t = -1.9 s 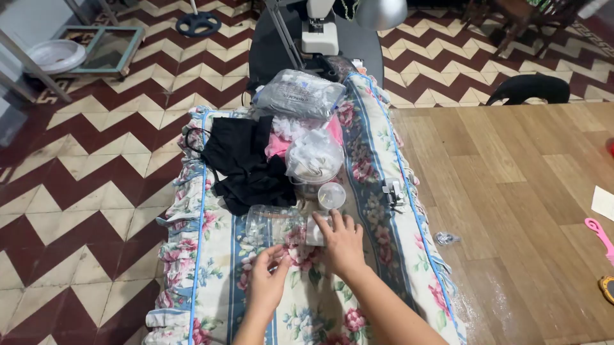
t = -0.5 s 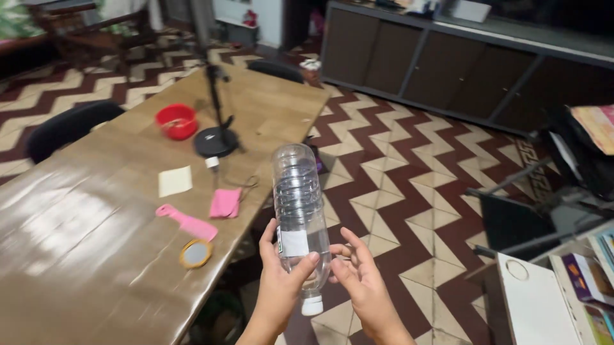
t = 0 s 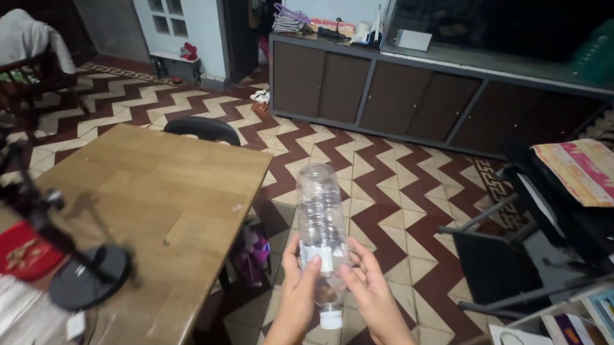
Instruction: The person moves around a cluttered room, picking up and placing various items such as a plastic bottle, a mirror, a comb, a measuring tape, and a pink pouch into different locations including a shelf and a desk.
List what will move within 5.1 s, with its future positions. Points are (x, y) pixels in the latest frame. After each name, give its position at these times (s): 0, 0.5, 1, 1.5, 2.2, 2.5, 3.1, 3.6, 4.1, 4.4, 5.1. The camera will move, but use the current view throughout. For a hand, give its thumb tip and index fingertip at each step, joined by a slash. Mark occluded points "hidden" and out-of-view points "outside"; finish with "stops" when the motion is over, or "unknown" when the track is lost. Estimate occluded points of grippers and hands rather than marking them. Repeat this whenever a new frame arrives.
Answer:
clear plastic bottle: (322, 240) (340, 139) (315, 82) (322, 55) (324, 28) (328, 36) (330, 39) (320, 15) (328, 43) (335, 44) (336, 31)
left hand: (316, 259)/(299, 236) (338, 145)/(324, 140) (318, 81)/(304, 84) (327, 50)/(312, 56) (317, 37)/(317, 28) (322, 42)/(326, 33) (323, 46)/(329, 36) (312, 21)/(312, 14) (303, 38)/(294, 37) (323, 42)/(318, 39) (329, 37)/(323, 35)
right hand: (343, 268)/(349, 239) (351, 147)/(352, 140) (326, 94)/(327, 88) (328, 56)/(329, 56) (325, 32)/(333, 33) (331, 37)/(340, 39) (330, 40)/(335, 35) (315, 12)/(314, 7) (318, 49)/(321, 37) (325, 51)/(324, 40) (322, 34)/(324, 27)

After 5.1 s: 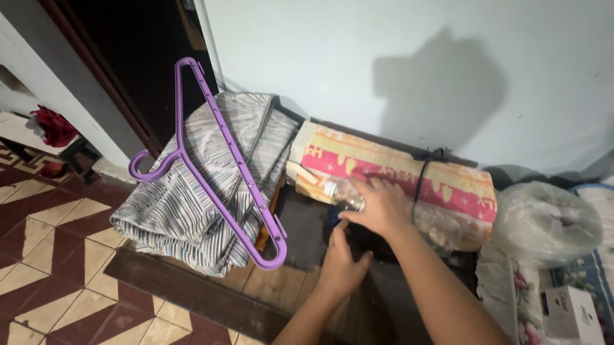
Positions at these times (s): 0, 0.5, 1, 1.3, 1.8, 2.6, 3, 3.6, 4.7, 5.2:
clear plastic bottle: (398, 213) (375, 194) (205, 152) (209, 147) hidden hidden hidden hidden hidden hidden
left hand: (369, 254)/(345, 221) (366, 250)/(327, 206) (222, 195)/(206, 175) (245, 199)/(218, 175) outside unknown
right hand: (342, 217)/(352, 178) (328, 192)/(338, 159) (222, 187)/(214, 176) (246, 163)/(217, 148) outside unknown

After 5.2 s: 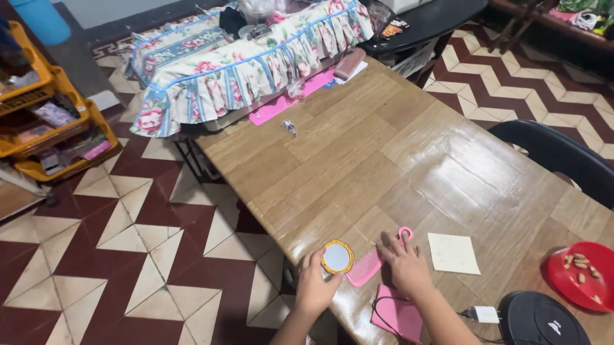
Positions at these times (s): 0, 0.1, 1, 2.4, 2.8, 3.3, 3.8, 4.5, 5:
round orange cartoon mirror: (336, 257) (337, 259) (296, 215) (45, 62) (53, 20) outside outside outside outside
pink comb: (376, 259) (376, 261) (374, 232) (80, 54) (84, 10) outside outside outside outside
left hand: (341, 274)/(323, 249) (346, 274)/(327, 242) (292, 217)/(288, 215) (30, 64)/(35, 57) (41, 9)/(68, 20) outside outside outside outside
right hand: (394, 262)/(378, 244) (380, 256)/(379, 245) (383, 254)/(384, 226) (64, 68)/(75, 71) (67, 12)/(68, 15) outside outside outside outside

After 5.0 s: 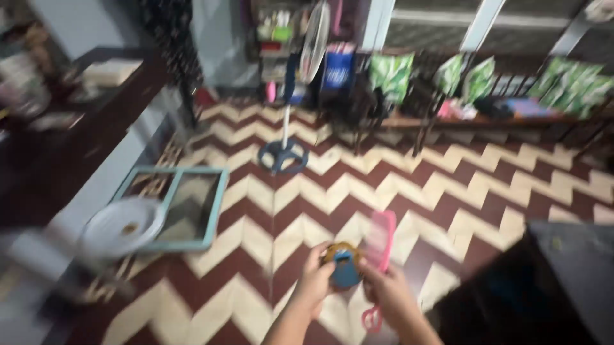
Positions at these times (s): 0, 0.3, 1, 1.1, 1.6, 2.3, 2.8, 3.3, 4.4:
round orange cartoon mirror: (342, 265) (291, 158) (234, 61) (234, 52) (229, 20) outside outside outside outside
pink comb: (378, 264) (332, 160) (261, 71) (255, 58) (248, 23) outside outside stops
left hand: (335, 266)/(333, 243) (283, 157)/(280, 147) (230, 64)/(226, 54) (231, 53)/(227, 46) (226, 22)/(224, 15) outside outside outside outside
right hand: (359, 260)/(353, 256) (327, 161)/(331, 154) (259, 73)/(257, 70) (255, 63)/(251, 58) (252, 30)/(252, 27) outside outside outside outside

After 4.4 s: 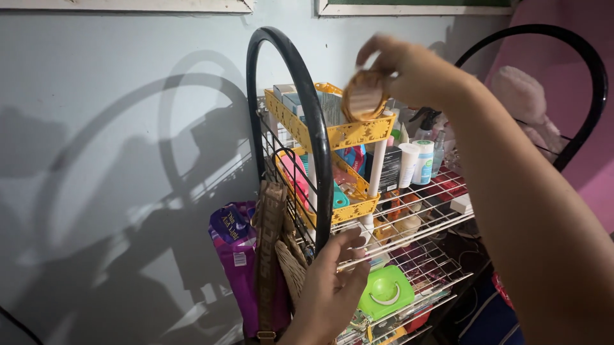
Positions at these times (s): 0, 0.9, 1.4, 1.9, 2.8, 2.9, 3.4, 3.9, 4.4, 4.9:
left hand: (365, 261)/(363, 232) (500, 329)/(500, 303) unknown
right hand: (391, 82)/(360, 67) (576, 278)/outside unknown

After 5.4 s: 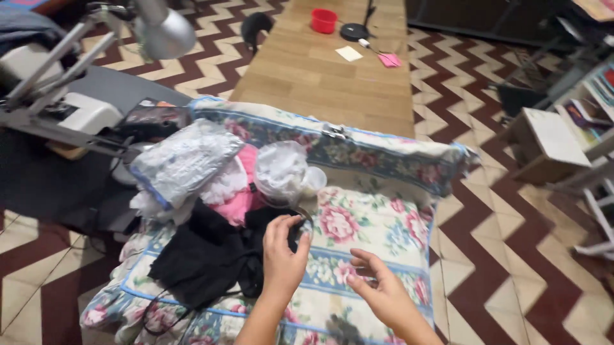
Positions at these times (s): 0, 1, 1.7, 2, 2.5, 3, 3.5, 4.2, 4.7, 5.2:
silver and blue plastic package: (186, 161) (195, 160) (239, 163) (174, 181) (119, 198) (120, 221) (140, 194) (80, 213) outside outside
clear jar stuffed with a plastic bag: (281, 173) (281, 173) (281, 173) (281, 173) (331, 230) (339, 219) (297, 177) (213, 168) hidden hidden
left hand: (305, 236)/(300, 219) (190, 180)/(130, 190) (225, 188)/(203, 185) (133, 205)/(130, 201) (87, 224)/(77, 225) (92, 237)/(78, 233) (107, 216)/(93, 212) (54, 249)/(40, 237) outside outside
right hand: (350, 277)/(352, 253) (308, 239)/(305, 220) (269, 242)/(269, 200) (221, 208)/(210, 145) (298, 258)/(357, 263) (325, 228)/(335, 234) (293, 199)/(292, 193) (168, 252)/(150, 171) outside/(49, 312) outside/(25, 343)

